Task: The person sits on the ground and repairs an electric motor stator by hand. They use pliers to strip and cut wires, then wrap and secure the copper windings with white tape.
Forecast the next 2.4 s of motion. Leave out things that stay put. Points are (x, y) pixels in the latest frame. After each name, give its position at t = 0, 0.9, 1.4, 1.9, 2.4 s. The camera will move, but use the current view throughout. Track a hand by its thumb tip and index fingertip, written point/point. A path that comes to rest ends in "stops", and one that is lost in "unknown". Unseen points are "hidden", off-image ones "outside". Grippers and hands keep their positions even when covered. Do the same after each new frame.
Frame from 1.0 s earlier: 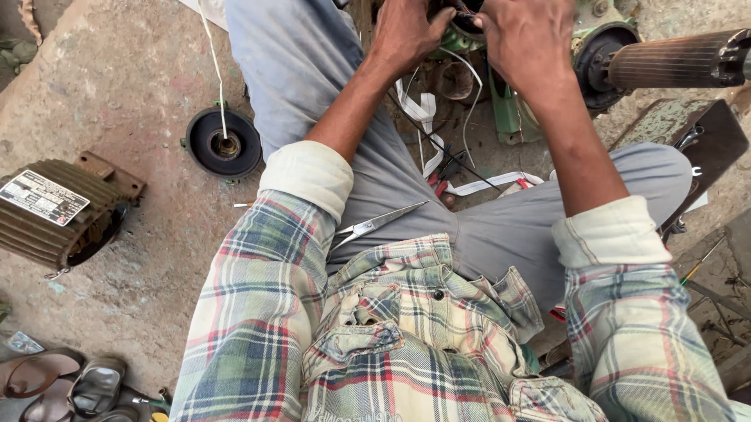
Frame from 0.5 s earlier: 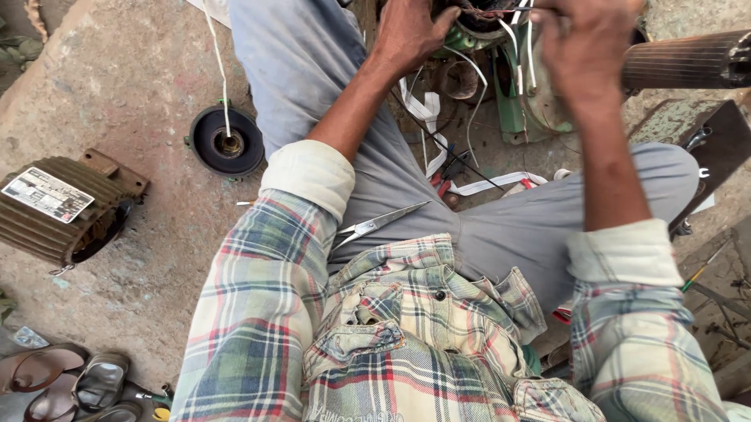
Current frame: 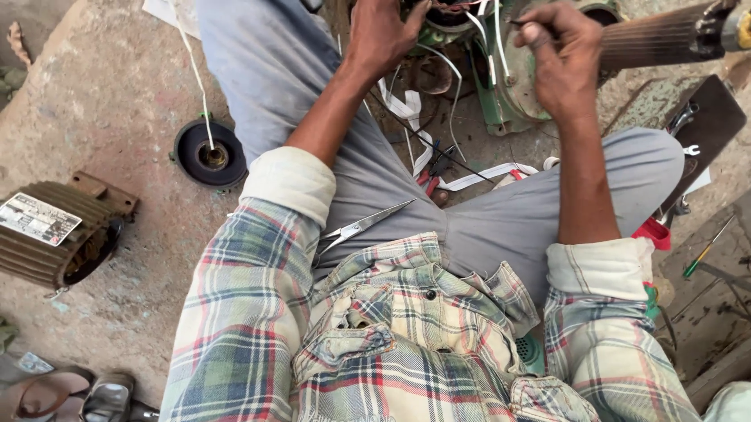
short thin black wire sleeve: (515, 22) (480, 67) (469, 87) (478, 93) hidden
left hand: (432, 1)/outside (465, 60)/(452, 68) (453, 76)/(453, 79) (475, 98)/(472, 90) (457, 88)/(452, 90)
right hand: (529, 23)/(522, 21) (496, 73)/(496, 77) (469, 110)/(474, 109) (466, 100)/(478, 99) (479, 117)/(478, 109)

